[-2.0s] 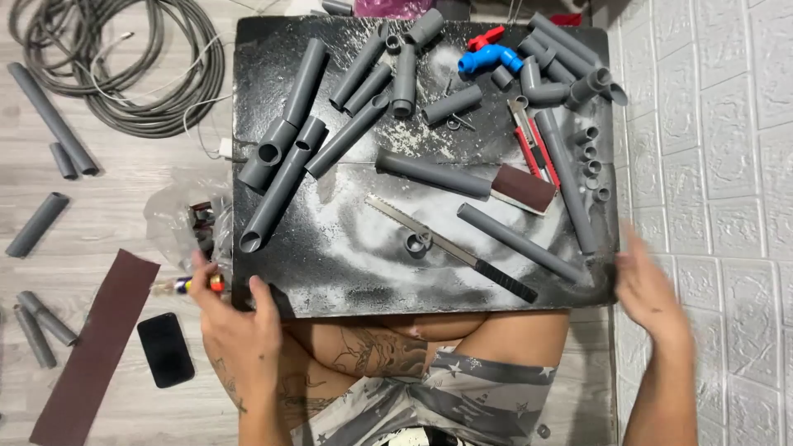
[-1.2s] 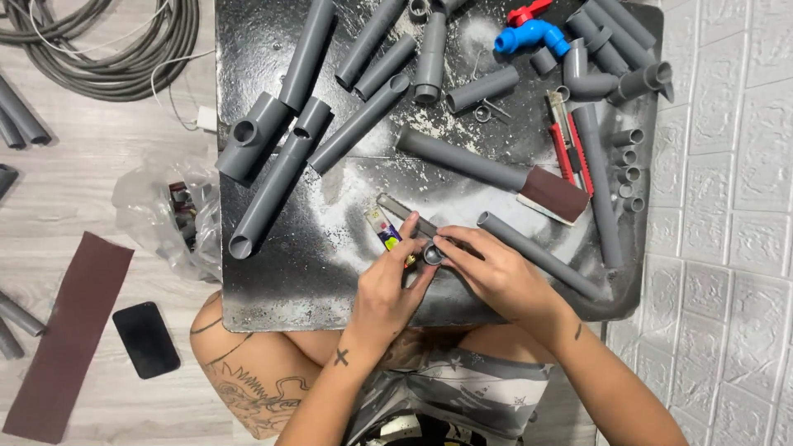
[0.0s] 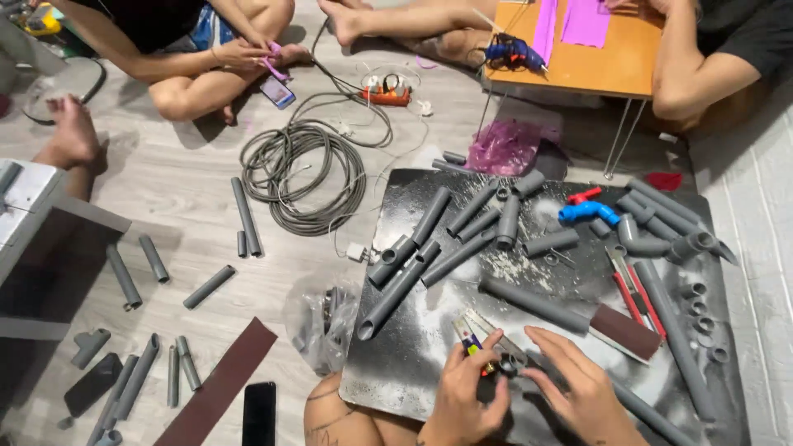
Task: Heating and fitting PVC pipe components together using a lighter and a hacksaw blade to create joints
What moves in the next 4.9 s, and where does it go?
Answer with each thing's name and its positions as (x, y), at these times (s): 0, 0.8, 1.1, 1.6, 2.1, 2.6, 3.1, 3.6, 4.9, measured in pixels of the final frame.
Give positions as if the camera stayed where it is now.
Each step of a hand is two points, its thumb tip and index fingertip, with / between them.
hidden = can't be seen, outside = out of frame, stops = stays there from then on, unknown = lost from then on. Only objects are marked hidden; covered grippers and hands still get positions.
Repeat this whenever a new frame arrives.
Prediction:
lighter with orange end: (473, 346) (595, 376) (544, 387) (555, 415) outside outside outside (559, 435) (560, 399)
short gray PVC pipe piece with ring: (508, 364) (506, 355) (507, 361) (511, 380) (513, 400) (514, 431) (514, 436) (504, 384) (511, 375)
left hand: (502, 382)/(501, 358) (499, 362)/(483, 325) (512, 376)/(505, 348) (511, 405)/(521, 362) (523, 425)/(532, 391) (514, 445)/(521, 408) (521, 445)/(525, 415) (510, 400)/(515, 367) (519, 375)/(520, 362)
right hand: (528, 378)/(530, 337) (578, 378)/(570, 362) (521, 369)/(517, 339) (520, 398)/(522, 366) (528, 424)/(527, 399) outside/(524, 435) outside/(530, 441) (524, 405)/(518, 390) (538, 399)/(536, 386)

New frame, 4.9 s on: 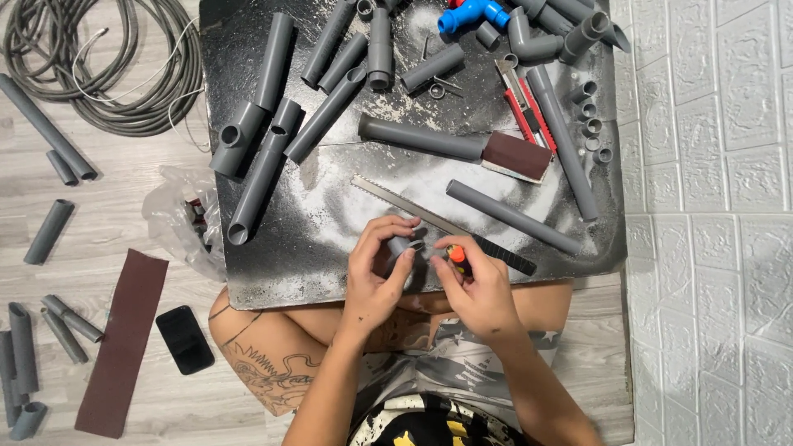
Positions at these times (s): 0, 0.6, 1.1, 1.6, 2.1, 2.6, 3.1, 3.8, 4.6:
lighter with orange end: (457, 256) (447, 261) (453, 259) (466, 243) (450, 245) (448, 246) (448, 247) (448, 248) (503, 223)
short gray PVC pipe piece with ring: (401, 248) (405, 258) (400, 256) (406, 235) (411, 233) (419, 239) (418, 239) (418, 238) (409, 244)
left hand: (412, 245)/(412, 232) (429, 278)/(413, 230) (426, 274)/(412, 247) (407, 245)/(404, 221) (402, 243)/(401, 216) (411, 247)/(405, 220) (410, 248)/(404, 221) (410, 248)/(402, 225) (398, 247)/(400, 226)
right hand: (436, 262)/(433, 250) (425, 266)/(417, 243) (439, 272)/(431, 266) (472, 228)/(485, 273) (463, 233)/(474, 276) (460, 233)/(468, 278) (461, 232)/(467, 280) (461, 233)/(465, 282) (501, 227)/(487, 244)

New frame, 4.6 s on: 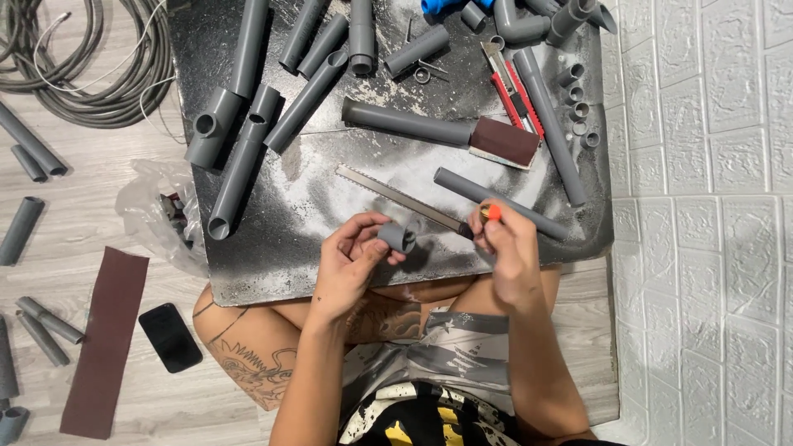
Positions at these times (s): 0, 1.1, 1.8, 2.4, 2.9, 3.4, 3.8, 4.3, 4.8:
lighter with orange end: (491, 213) (465, 280) (472, 291) (478, 277) (474, 277) (470, 257) (437, 291) (434, 290) (455, 318)
short gray PVC pipe piece with ring: (396, 237) (405, 264) (399, 260) (400, 277) (399, 285) (384, 275) (392, 278) (398, 280) (400, 289)
left hand: (385, 240)/(387, 218) (389, 251)/(411, 243) (387, 260)/(406, 237) (406, 298)/(405, 252) (405, 314)/(408, 272) (390, 298)/(400, 268) (394, 299)/(408, 273) (401, 302)/(412, 289) (397, 312)/(412, 289)
right hand: (490, 217)/(475, 235) (417, 265)/(416, 249) (422, 272)/(420, 261) (424, 287)/(422, 261) (420, 289)/(418, 260) (473, 256)/(454, 276) (399, 305)/(407, 264) (407, 300)/(409, 268) (405, 306)/(417, 279)

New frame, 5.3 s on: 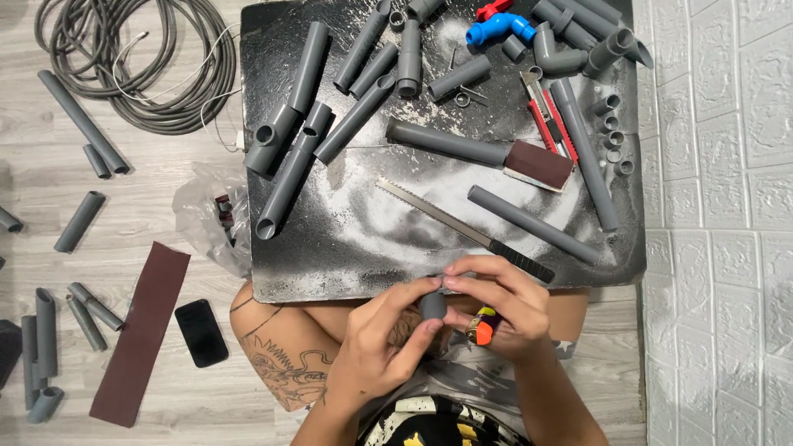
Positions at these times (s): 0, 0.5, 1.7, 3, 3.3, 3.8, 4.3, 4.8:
lighter with orange end: (483, 327) (481, 327) (511, 399) (487, 306) (487, 307) (495, 290) (503, 302) (495, 300)
short gray PVC pipe piece with ring: (432, 302) (430, 304) (436, 352) (433, 297) (434, 302) (440, 278) (441, 282) (440, 286)
left hand: (435, 326)/(436, 282) (434, 323)/(438, 288) (453, 385)/(452, 360) (454, 305)/(435, 273) (448, 308)/(446, 281) (453, 288)/(433, 254) (451, 289)/(434, 258) (444, 289)/(437, 265)
right hand: (434, 312)/(448, 282) (431, 313)/(445, 284) (452, 360)/(456, 337) (458, 304)/(452, 281) (462, 295)/(452, 289) (469, 283)/(469, 277) (466, 287)/(470, 277) (476, 292)/(464, 283)

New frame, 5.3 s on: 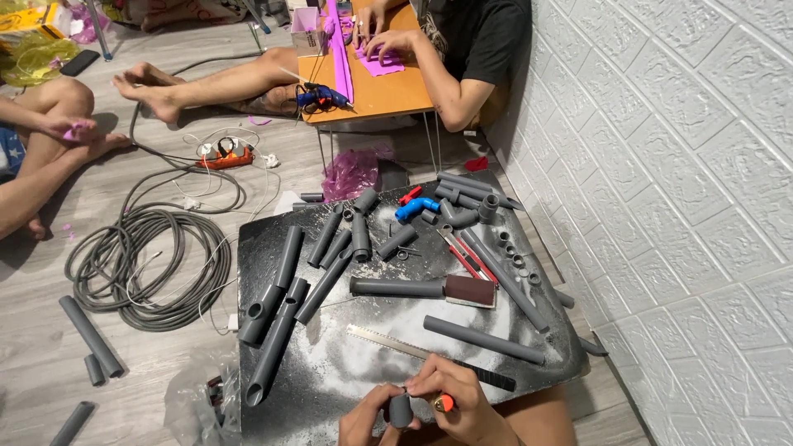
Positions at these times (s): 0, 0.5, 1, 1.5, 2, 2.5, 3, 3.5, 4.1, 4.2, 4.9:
lighter with orange end: (444, 403) (438, 399) (431, 405) (427, 375) (426, 373) (426, 368) (447, 367) (450, 382) (449, 388) (449, 389) (452, 373)
short gray PVC pipe piece with ring: (400, 409) (396, 405) (385, 386) (381, 379) (383, 384) (390, 391) (408, 402) (410, 402) (408, 407) (408, 408) (400, 404)
left hand: (414, 415)/(403, 393) (412, 414)/(396, 387) (389, 404)/(390, 369) (386, 399)/(370, 375) (381, 407)/(378, 389) (390, 406)/(379, 390) (405, 418)/(401, 404) (408, 421)/(404, 403) (403, 424)/(401, 408) (402, 425)/(399, 409) (401, 415)/(394, 405)
right hand: (421, 397)/(413, 394) (414, 391)/(406, 391) (408, 389)/(396, 378) (430, 372)/(447, 395) (428, 366)/(439, 384) (426, 363)/(433, 379) (420, 381)/(416, 375) (424, 388)/(421, 387) (425, 396)/(418, 391) (424, 397)/(417, 392) (419, 393)/(418, 370)

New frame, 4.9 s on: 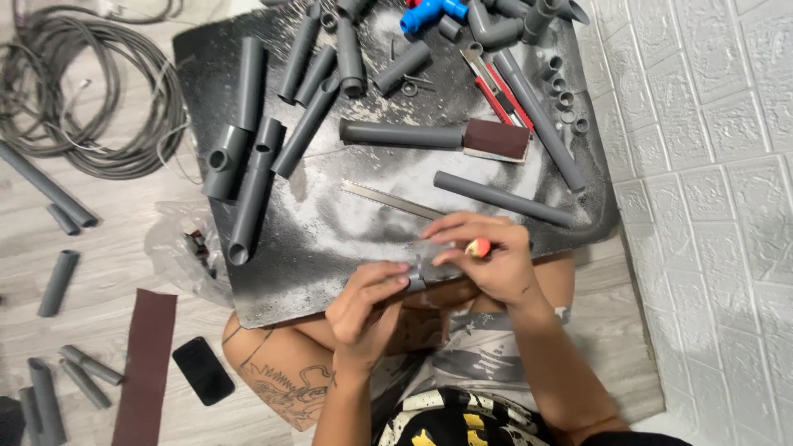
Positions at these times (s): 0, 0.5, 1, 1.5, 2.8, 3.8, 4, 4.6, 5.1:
lighter with orange end: (478, 248) (473, 237) (464, 274) (464, 300) (459, 320) (456, 320) (453, 317) (456, 323) (447, 335)
short gray PVC pipe piece with ring: (413, 279) (392, 255) (392, 272) (401, 290) (404, 309) (401, 307) (399, 305) (393, 298) (390, 293)
left hand: (412, 289)/(406, 281) (393, 258)/(392, 260) (388, 290)/(386, 259) (414, 306)/(383, 261) (402, 323)/(396, 289) (400, 317)/(394, 285) (404, 313)/(392, 283) (410, 313)/(377, 267) (404, 313)/(383, 262)
right hand: (435, 267)/(436, 244) (442, 254)/(450, 250) (418, 277)/(412, 264) (425, 288)/(419, 277) (413, 298)/(421, 285) (405, 303)/(418, 282) (406, 300)/(417, 281) (406, 313)/(417, 290) (403, 321)/(408, 298)

